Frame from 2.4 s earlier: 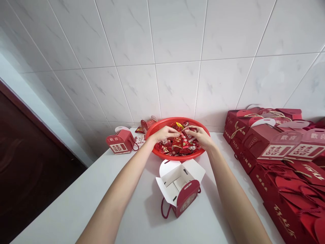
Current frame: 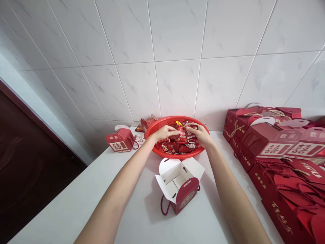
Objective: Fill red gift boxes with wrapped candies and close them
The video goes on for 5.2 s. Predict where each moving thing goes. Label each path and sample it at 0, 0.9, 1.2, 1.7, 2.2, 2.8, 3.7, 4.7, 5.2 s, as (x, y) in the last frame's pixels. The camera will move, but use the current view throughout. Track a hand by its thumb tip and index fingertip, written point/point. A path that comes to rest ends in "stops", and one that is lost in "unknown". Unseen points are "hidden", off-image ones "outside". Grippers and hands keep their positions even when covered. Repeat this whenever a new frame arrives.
red wrapped candies: (192, 131) (181, 158) (176, 194) stops
left hand: (181, 133)/(180, 136) (166, 131)/(164, 134) (164, 137)/(164, 138) (168, 142)/(167, 142) (170, 142)/(168, 140) (169, 133)/(166, 135) (168, 129)/(174, 123) unknown
right hand: (185, 127)/(185, 127) (175, 146)/(170, 143) (175, 151)/(169, 149) (187, 132)/(184, 133) (186, 134)/(185, 134) (185, 135)/(185, 134) (185, 135)/(185, 134) (192, 128)/(192, 125) (194, 128)/(193, 125)

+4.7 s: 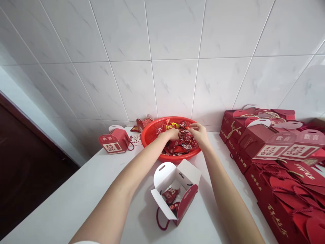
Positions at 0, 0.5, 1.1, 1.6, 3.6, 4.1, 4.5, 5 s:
dark red gift box with round gold emblem: (176, 195) (176, 195) (176, 195) (176, 195) (164, 196) (166, 199) (170, 201) (171, 200)
right hand: (189, 129)/(189, 126) (191, 129)/(190, 126) (188, 130)/(188, 128) (182, 131)/(182, 131) (166, 216)/(171, 197) (170, 205)/(175, 183) (173, 211)/(166, 177) (180, 190)/(173, 174)

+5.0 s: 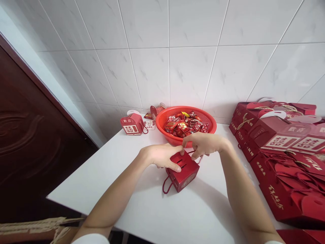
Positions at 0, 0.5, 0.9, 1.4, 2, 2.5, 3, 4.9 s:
dark red gift box with round gold emblem: (182, 171) (192, 166) (192, 164) (191, 161) (194, 154) (198, 158) (218, 149) hidden
left hand: (181, 171)/(180, 157) (191, 166)/(194, 155) (181, 163)/(194, 153) (184, 150)/(193, 139) (193, 136)/(198, 120) (201, 156)/(198, 141) (208, 153)/(199, 126) (216, 199)/(217, 191)
right hand: (192, 162)/(185, 152) (196, 162)/(196, 163) (192, 167)/(193, 161) (200, 153)/(200, 154) (193, 139)/(205, 140) (201, 137)/(209, 141) (229, 115)/(237, 121) unknown

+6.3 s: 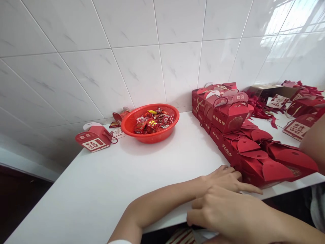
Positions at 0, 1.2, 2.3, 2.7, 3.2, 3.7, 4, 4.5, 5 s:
red gift box with double happiness label: (94, 138) (93, 140) (158, 171) (152, 173) (150, 171) (148, 170) (150, 162) (152, 160) (149, 162)
dark red gift box with gold lettering: (260, 169) (243, 171) (243, 171) (243, 171) (243, 171) (243, 171) (243, 171) (243, 171) hidden
left hand: (246, 196)/(258, 190) (79, 142)/(83, 140) (156, 179)/(152, 181) (154, 169)/(146, 175) (146, 181)/(150, 151) (143, 189)/(148, 146) (151, 177)/(149, 144) (154, 157)/(148, 141) (150, 137)/(147, 135)
right hand: (202, 242)/(200, 228) (161, 234)/(163, 231) (155, 157)/(158, 159) (171, 157)/(165, 160) (163, 159)/(155, 153) (158, 158)/(153, 149) (158, 150)/(153, 146) (160, 121)/(161, 125) (156, 124)/(156, 124)

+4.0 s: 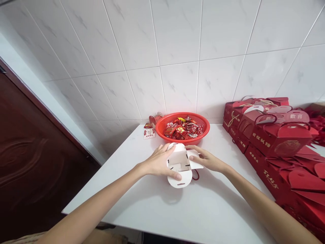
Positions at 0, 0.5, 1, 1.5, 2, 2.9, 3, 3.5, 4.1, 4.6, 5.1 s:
handful of red and gold wrapped candies: hidden hidden hidden hidden hidden hidden hidden (192, 120) (184, 123) (187, 111) (181, 124)
left hand: (181, 179)/(180, 148) (186, 161)/(180, 145) (180, 141)/(177, 139) (180, 144)/(179, 142) (181, 142)/(181, 138) (177, 124)/(178, 121) (177, 123)/(177, 119) (180, 123)/(180, 121) (185, 124)/(184, 125) (175, 128)/(178, 119) (173, 152)/(175, 142)
right hand: (190, 156)/(184, 150) (195, 128)/(194, 132) (186, 130)/(186, 131) (188, 143)/(183, 137) (186, 138)/(182, 133) (185, 123)/(187, 123) (185, 123)/(187, 123) (187, 120)/(190, 120) (184, 124)/(180, 121) (191, 114)/(187, 108) (183, 131)/(174, 121)

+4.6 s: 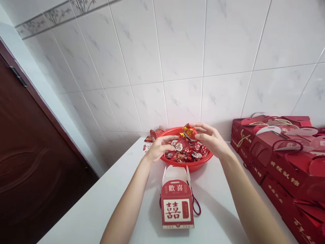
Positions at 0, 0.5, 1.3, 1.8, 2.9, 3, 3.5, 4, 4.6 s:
red gift box with double happiness label: (177, 198) (177, 198) (178, 212) (180, 203) (177, 204) (177, 204) (175, 203) (175, 203) (181, 189)
handful of red and gold wrapped candies: (189, 132) (180, 153) (175, 212) (175, 212) hidden hidden hidden hidden hidden
left hand: (176, 150)/(180, 138) (170, 182)/(175, 168) (156, 202)/(169, 192) (173, 200)/(182, 187) (175, 205)/(172, 186) (174, 205)/(171, 183) (173, 204)/(171, 181) (170, 200)/(171, 186) (176, 162)/(180, 152)
right hand: (194, 136)/(189, 127) (182, 163)/(172, 147) (186, 199)/(173, 183) (196, 195)/(189, 182) (194, 197)/(195, 193) (195, 199)/(196, 198) (195, 209)/(191, 204) (190, 196)/(185, 185) (184, 161)/(186, 157)

